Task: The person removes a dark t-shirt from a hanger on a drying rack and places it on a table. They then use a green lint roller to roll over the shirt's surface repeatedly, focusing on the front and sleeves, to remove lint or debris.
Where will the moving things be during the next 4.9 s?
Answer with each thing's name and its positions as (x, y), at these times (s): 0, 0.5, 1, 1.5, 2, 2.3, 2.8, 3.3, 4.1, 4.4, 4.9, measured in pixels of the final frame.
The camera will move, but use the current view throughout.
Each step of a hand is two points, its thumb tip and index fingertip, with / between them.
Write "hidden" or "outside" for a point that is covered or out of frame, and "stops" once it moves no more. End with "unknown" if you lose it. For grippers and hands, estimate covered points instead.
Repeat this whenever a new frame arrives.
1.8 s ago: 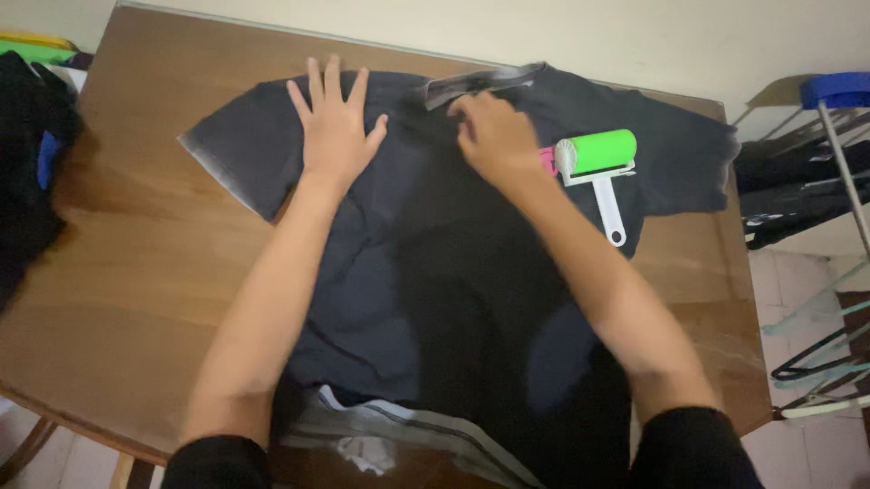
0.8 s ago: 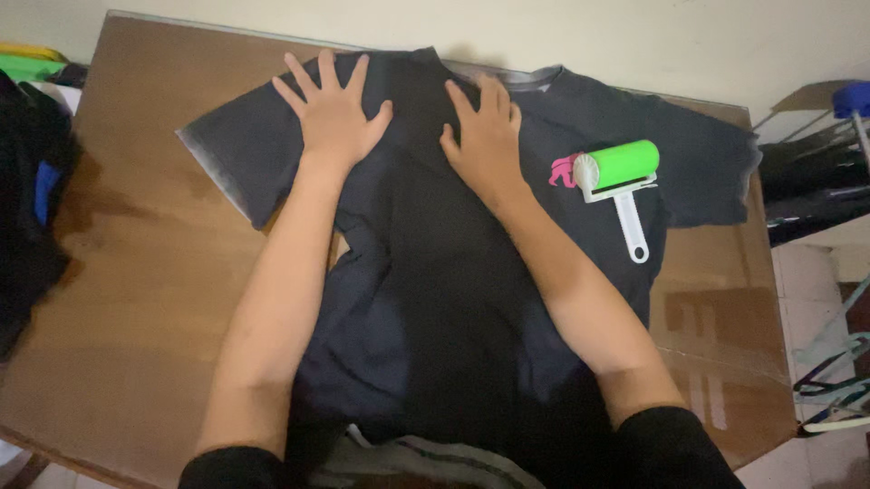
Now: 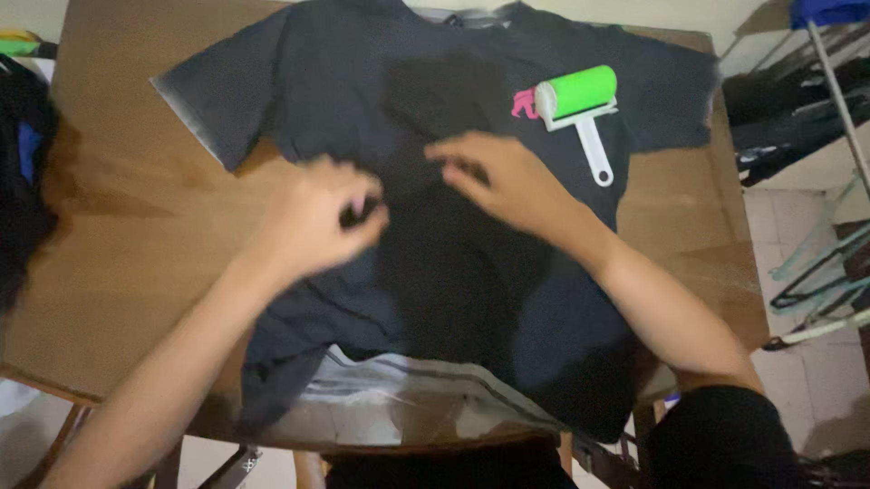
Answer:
dark t-shirt: (442, 183) (470, 208) (474, 233) (486, 231) (490, 231) (464, 222) (447, 229) stops
left hand: (378, 222)/(368, 202) (316, 380)/(331, 350) (309, 394)/(306, 389) (237, 398)/(259, 369) (158, 413)/(192, 385) (159, 455)/(183, 427) (228, 397)/(212, 363) (361, 340)/(348, 269) (267, 89)/(219, 39) (258, 101)/(215, 43) (469, 124)/(460, 63)
right hand: (448, 178)/(435, 154) (601, 393)/(565, 339) (632, 425)/(619, 413) (784, 362)/(780, 343) (786, 366)/(774, 339) (714, 418)/(691, 397) (675, 383)/(654, 350) (520, 367)/(530, 298) (561, 193)/(624, 129) (600, 167)/(649, 120) (625, 138)/(654, 100)

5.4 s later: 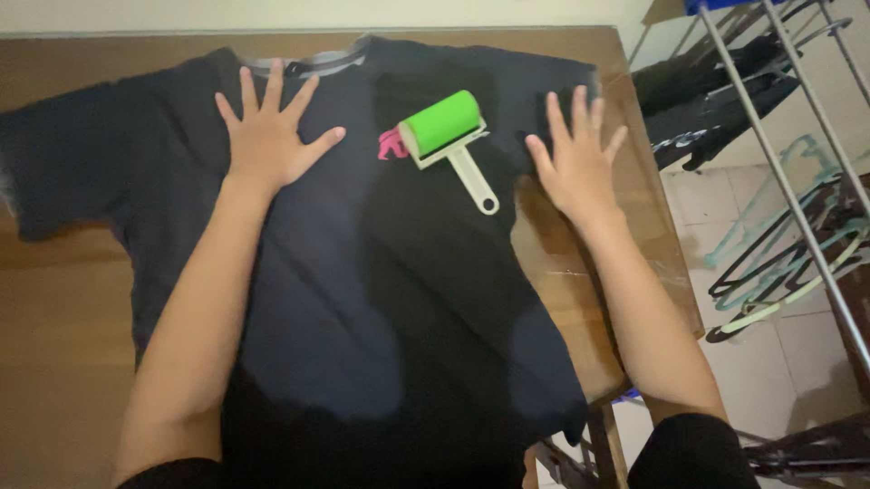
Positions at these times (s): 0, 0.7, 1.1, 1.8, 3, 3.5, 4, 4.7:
green lint roller: (446, 137) (446, 137) (446, 137) (446, 137) (540, 67) (547, 73) (539, 69) (527, 54)
left hand: (343, 137)/(314, 80) (382, 128)/(366, 76) (387, 132)/(370, 80) (390, 140)/(381, 90) (438, 117)/(431, 68) (462, 103)/(455, 62) (479, 116)/(473, 68) (478, 114)/(469, 66)
right hand: (532, 143)/(555, 99) (750, 438)/(697, 473) (694, 403)/(636, 440) (601, 339)/(537, 376) (572, 130)/(555, 90) (576, 129)/(558, 89) (558, 102)/(545, 78) (546, 96)/(524, 76)

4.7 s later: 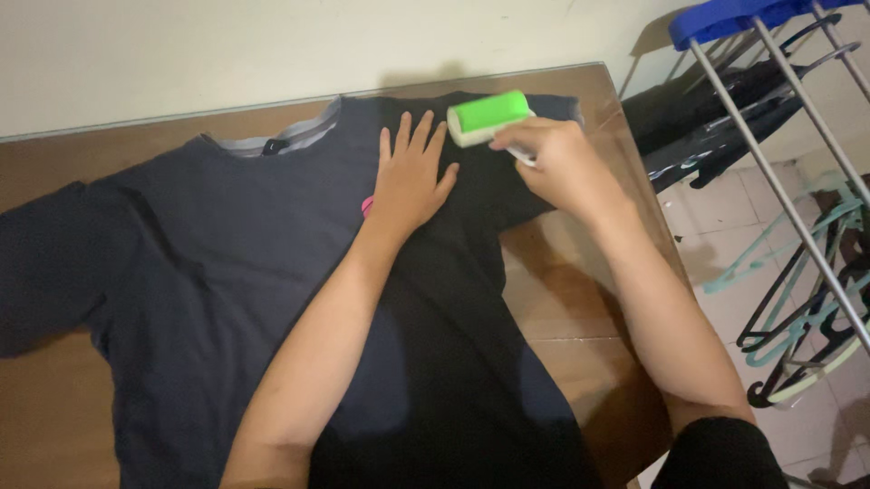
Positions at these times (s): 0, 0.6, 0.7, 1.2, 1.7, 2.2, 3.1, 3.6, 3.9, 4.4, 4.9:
green lint roller: (492, 122) (490, 110) (497, 122) (497, 120) (499, 121) (522, 155) (515, 119) (519, 139) (518, 133) (516, 122) (518, 113)
right hand: (518, 157)/(494, 139) (530, 165)/(499, 132) (537, 168)/(506, 138) (538, 158)/(505, 136) (535, 160)/(501, 137) (563, 178)/(533, 167) (546, 155)/(520, 137) (548, 163)/(522, 151) (549, 163)/(523, 150) (549, 156)/(521, 138) (542, 155)/(517, 131)

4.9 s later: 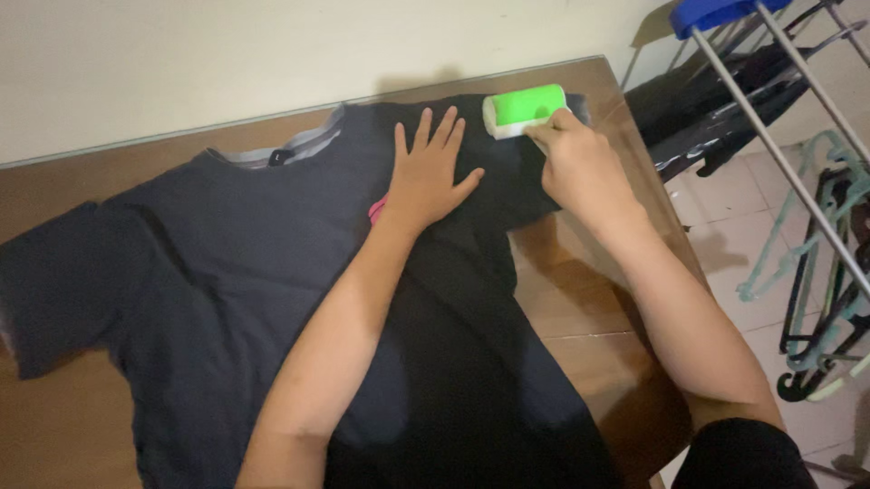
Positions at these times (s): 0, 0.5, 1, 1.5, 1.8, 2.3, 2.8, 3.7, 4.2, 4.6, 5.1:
green lint roller: (527, 114) (542, 138) (554, 148) (564, 138) (549, 104) (518, 137) (511, 122) (528, 155) (532, 164) (516, 135) (510, 127)
left hand: (480, 175)/(458, 120) (480, 176)/(459, 121) (492, 194)/(459, 118) (492, 193)/(458, 119) (493, 196)/(460, 121) (468, 173)/(448, 123) stops
right hand: (556, 154)/(529, 132) (578, 165)/(547, 151) (600, 180)/(562, 158) (605, 180)/(571, 149) (585, 130)/(555, 111) (571, 171)/(528, 150) (555, 159)/(519, 138) (581, 171)/(546, 160) (590, 179)/(556, 167) (566, 164)/(531, 149) (556, 165)/(522, 143)

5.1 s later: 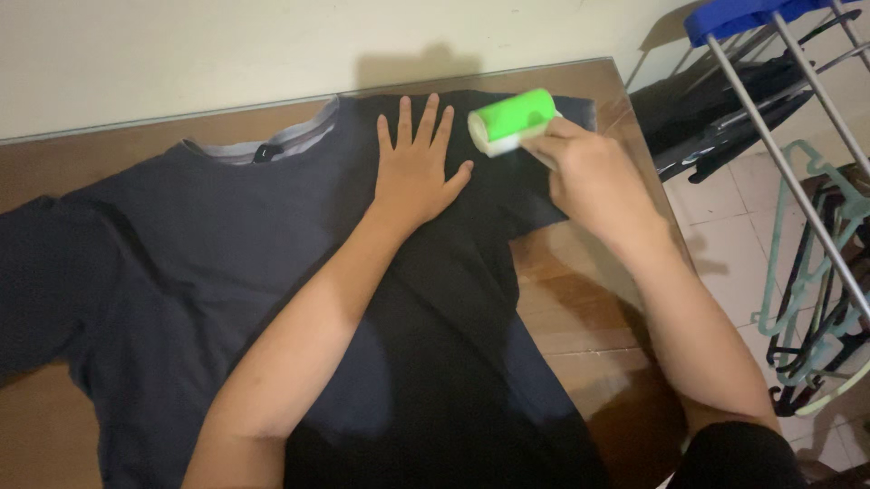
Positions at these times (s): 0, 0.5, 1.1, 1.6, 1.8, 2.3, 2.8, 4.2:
green lint roller: (515, 125) (511, 121) (511, 122) (513, 135) (521, 150) (526, 155) (524, 145) (517, 131)
left hand: (468, 167)/(446, 107) (458, 160)/(443, 108) (458, 158)/(442, 107) (457, 159)/(441, 109) (454, 161)/(437, 111) (455, 160)/(443, 114) (460, 164)/(450, 117) (479, 190)/(443, 111)
right hand: (560, 168)/(526, 143) (550, 159)/(520, 141) (556, 168)/(522, 142) (560, 193)/(523, 157) (577, 214)/(539, 171) (579, 205)/(541, 173) (575, 201)/(536, 168) (562, 187)/(525, 155)

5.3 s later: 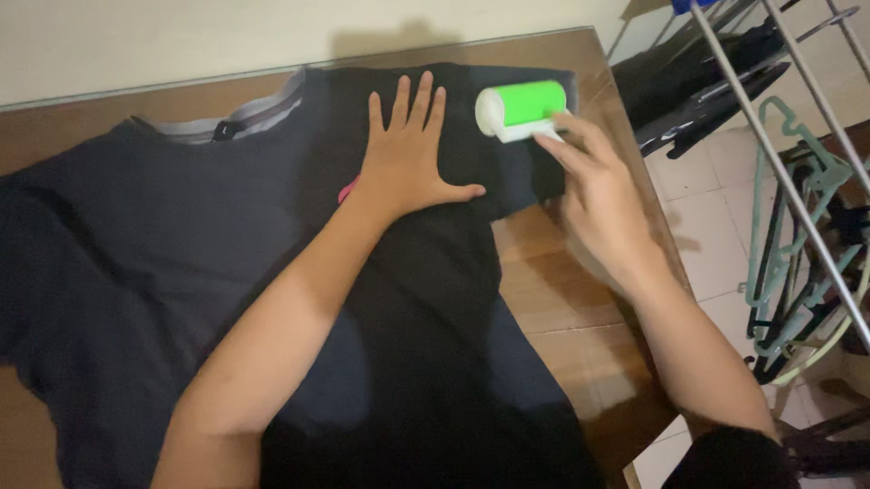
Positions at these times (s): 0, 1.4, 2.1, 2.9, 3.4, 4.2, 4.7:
green lint roller: (523, 113) (531, 174) (506, 139) (507, 98) (520, 109) (525, 83) (533, 81)
left hand: (479, 195)/(435, 90) (439, 139)/(419, 90) (443, 145)/(424, 89) (455, 155)/(438, 94) (457, 156)/(441, 93) (461, 162)/(442, 92) (462, 163)/(443, 92)
right hand: (577, 178)/(538, 140) (625, 237)/(550, 187) (576, 182)/(524, 147) (552, 156)/(513, 121) (567, 159)/(528, 128) (559, 129)/(529, 106) (557, 124)/(534, 101)

